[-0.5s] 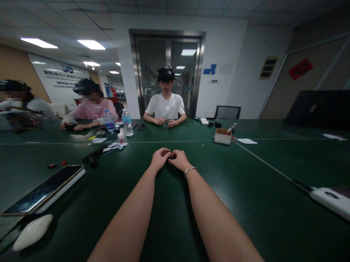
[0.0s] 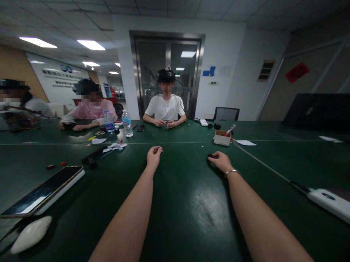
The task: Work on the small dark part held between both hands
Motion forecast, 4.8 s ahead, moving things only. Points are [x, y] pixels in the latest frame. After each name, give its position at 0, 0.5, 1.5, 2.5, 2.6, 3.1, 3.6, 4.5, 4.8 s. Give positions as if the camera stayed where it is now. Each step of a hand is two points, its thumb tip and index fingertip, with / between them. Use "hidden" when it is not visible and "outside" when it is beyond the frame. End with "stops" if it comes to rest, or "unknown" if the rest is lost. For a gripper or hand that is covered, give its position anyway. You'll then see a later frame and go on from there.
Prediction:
small black part with metal tip: [210, 156] [218, 157] [234, 161] stops
small black part with metal tip: [93, 164] [93, 164] hidden [172, 157] stops
left hand: [161, 147]/[160, 147] [179, 152]/[175, 146] [98, 158]/[96, 158] [174, 157]/[174, 155] [172, 154]/[172, 153] [171, 155]/[170, 152] [171, 154]/[169, 155] [169, 150]/[168, 160] [170, 153]/[169, 157]

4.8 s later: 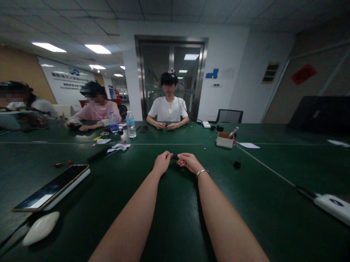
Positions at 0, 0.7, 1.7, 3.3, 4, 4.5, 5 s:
smartphone stacked on white power bank: [55, 187] [55, 187] [55, 187] [43, 195] [40, 198] [40, 198] [53, 190]
left hand: [172, 154]/[172, 158] [172, 154]/[171, 161] [168, 150]/[171, 160] [54, 182]/[54, 177] [37, 193]/[53, 183] [37, 195]/[49, 186] [137, 148]/[135, 146]

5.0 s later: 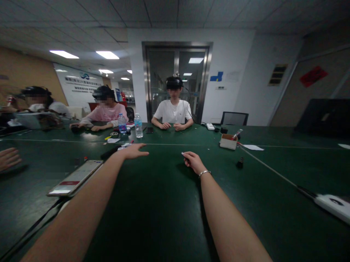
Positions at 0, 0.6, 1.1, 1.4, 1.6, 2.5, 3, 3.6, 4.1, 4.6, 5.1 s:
left hand: [147, 146]/[145, 144] [180, 156]/[181, 153] [179, 155]/[179, 155] [179, 155]/[179, 155] [180, 156]/[179, 155] [179, 155]/[179, 157] [179, 154]/[178, 158] [178, 151]/[178, 159] [178, 150]/[178, 159] [182, 156]/[180, 154] [179, 152]/[178, 158]

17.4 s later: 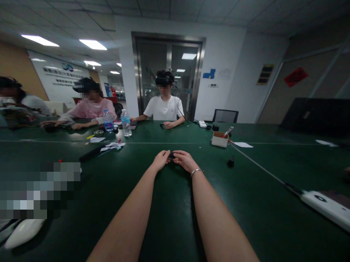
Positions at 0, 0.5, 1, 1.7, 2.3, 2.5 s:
left hand: [170, 150]/[170, 153] [171, 157]/[169, 154] [170, 156]/[168, 153] stops

